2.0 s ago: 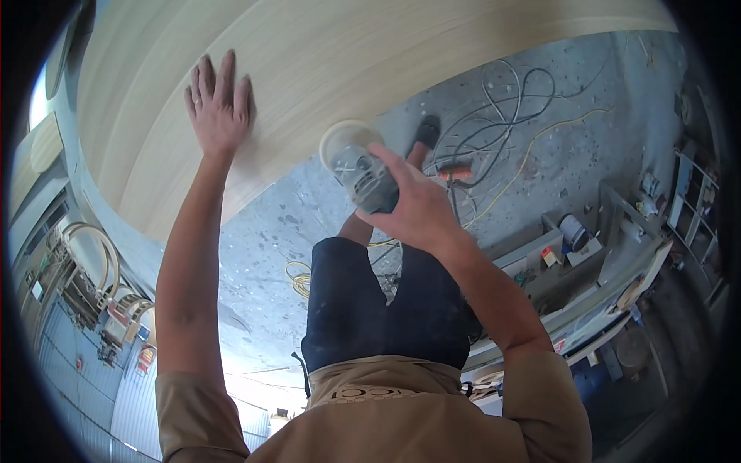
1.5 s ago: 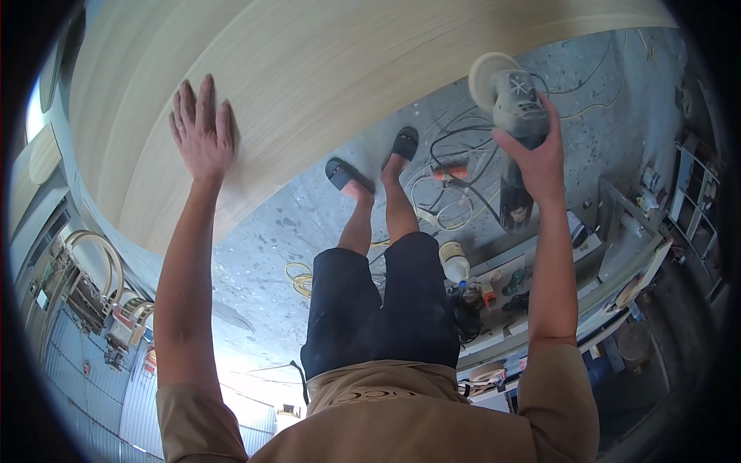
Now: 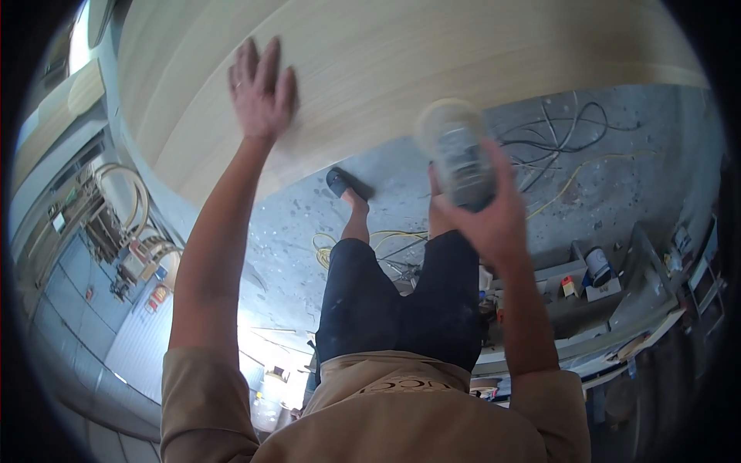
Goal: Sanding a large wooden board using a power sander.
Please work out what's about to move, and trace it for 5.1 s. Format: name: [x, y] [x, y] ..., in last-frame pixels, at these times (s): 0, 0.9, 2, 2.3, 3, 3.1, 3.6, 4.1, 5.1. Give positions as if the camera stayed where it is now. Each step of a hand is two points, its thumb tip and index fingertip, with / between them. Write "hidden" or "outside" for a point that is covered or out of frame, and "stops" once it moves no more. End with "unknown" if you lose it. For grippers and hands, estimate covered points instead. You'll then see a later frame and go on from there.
grey and blue power sander with round pad: [463, 166] [299, 237] [308, 219] [375, 194] [399, 184] [450, 172] [443, 173] [423, 177] [241, 251]
left hand: [292, 71]/[277, 38] [239, 193]/[219, 162] [234, 193]/[215, 163] unknown
right hand: [451, 198]/[492, 138] [292, 256]/[309, 218] [300, 243]/[325, 198] [357, 222]/[399, 177] [379, 214]/[423, 163] [422, 199]/[475, 153] [417, 200]/[470, 154] [398, 203]/[446, 161] [226, 261]/[255, 244]

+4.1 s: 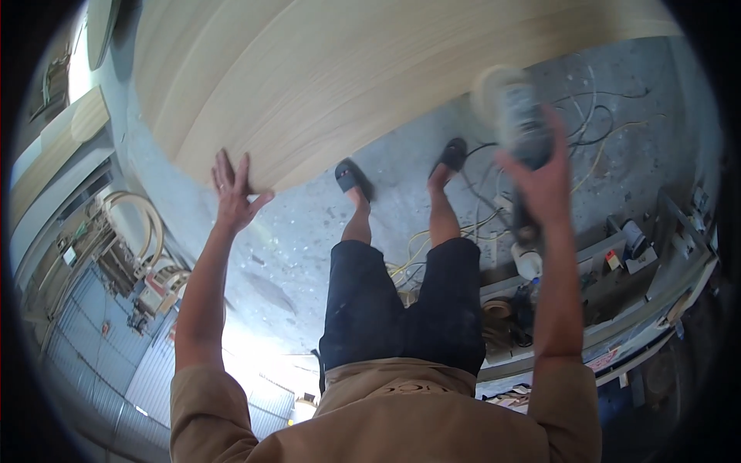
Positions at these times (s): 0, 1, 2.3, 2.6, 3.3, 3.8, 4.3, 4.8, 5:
grey and blue power sander with round pad: [522, 125] [291, 252] [279, 223] [347, 221] [263, 224] [302, 229] [257, 224] [370, 214] [317, 213]
left hand: [273, 195]/[245, 153] [243, 95]/[234, 62] [240, 94]/[230, 61] stops
right hand: [501, 155]/[539, 109] [271, 267]/[311, 240] [273, 242]/[302, 210] [322, 229]/[368, 203] [253, 241]/[278, 211] [285, 242]/[320, 217] [252, 243]/[273, 209] [336, 224]/[386, 198] [305, 238]/[337, 198]

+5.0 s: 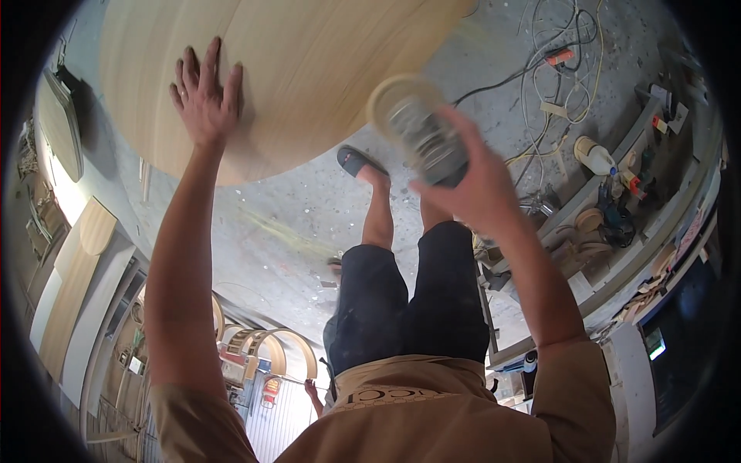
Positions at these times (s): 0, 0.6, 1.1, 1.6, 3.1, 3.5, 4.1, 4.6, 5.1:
grey and blue power sander with round pad: [426, 139] [545, 42] [532, 158] [517, 178] [230, 213] [307, 219] [298, 210] [308, 205] [389, 188]
left hand: [240, 68]/[217, 39] [238, 74]/[216, 45] [372, 161]/[335, 122] [319, 193]/[282, 164] unknown
right hand: [421, 183]/[445, 108] [524, 62]/[548, 17] [516, 188]/[547, 136] [508, 206]/[538, 163] [218, 232]/[246, 198] [277, 228]/[327, 205] [275, 228]/[323, 193] [285, 227]/[335, 189] [354, 205]/[418, 171]

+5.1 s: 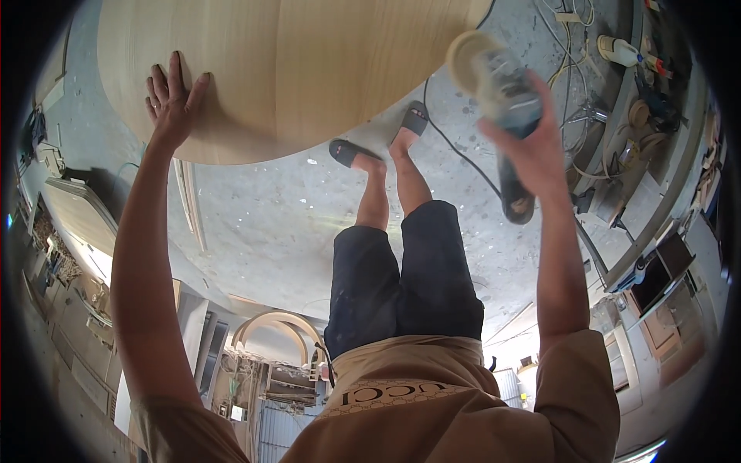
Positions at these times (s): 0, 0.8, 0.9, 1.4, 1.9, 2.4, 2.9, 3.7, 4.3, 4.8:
grey and blue power sander with round pad: [507, 96] [527, 74] [532, 70] [370, 177] [291, 189] [304, 196] [413, 183] [210, 224] [203, 199] [223, 203]
right hand: [481, 123]/[522, 74] [502, 102]/[535, 53] [504, 94]/[538, 49] [350, 205]/[392, 147] [281, 219]/[315, 168] [290, 223]/[328, 173] [375, 198]/[437, 170] [190, 235]/[232, 211] [183, 212]/[226, 191] [202, 215]/[246, 193]

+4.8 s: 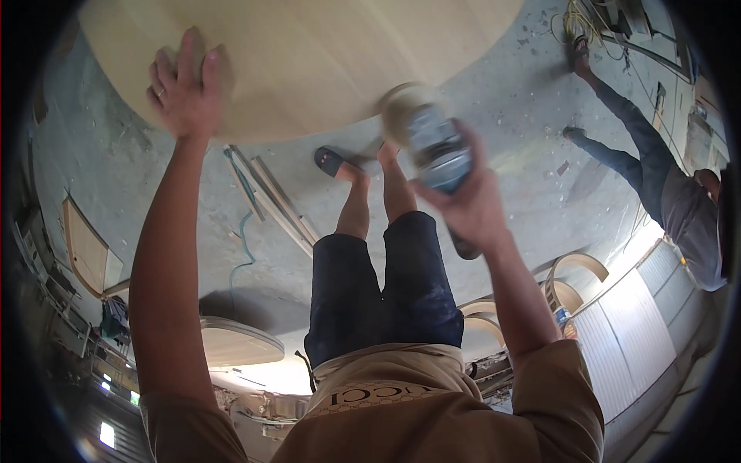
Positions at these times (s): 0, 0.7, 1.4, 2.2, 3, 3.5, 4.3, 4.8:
grey and blue power sander with round pad: [438, 150] [484, 117] [529, 79] [315, 190] [338, 183] [413, 167] [456, 140] [382, 170]
left hand: [218, 57]/[186, 32] [206, 63]/[181, 42] [205, 65]/[181, 43] [222, 67]/[204, 24] unknown
right hand: [419, 183]/[457, 123] [468, 147]/[499, 94] [512, 102]/[539, 63] [302, 220]/[340, 159] [309, 208]/[367, 161] [374, 184]/[434, 148] [427, 159]/[477, 128] [355, 200]/[408, 148]

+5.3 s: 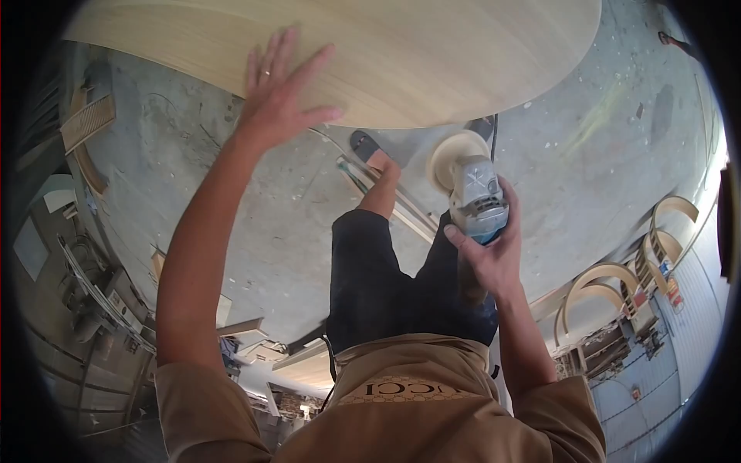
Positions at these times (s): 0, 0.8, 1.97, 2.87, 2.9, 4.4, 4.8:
grey and blue power sander with round pad: [477, 199] [426, 178] [478, 176] [468, 172] [458, 174] [603, 109] [564, 123]
left hand: [335, 108]/[331, 41] [275, 52]/outside unknown
right hand: [449, 228]/[496, 176] [402, 205]/[458, 159] [445, 196]/[500, 161] [452, 195]/[502, 155] [441, 200]/[490, 156] [590, 125]/[606, 93] [565, 155]/[575, 97]

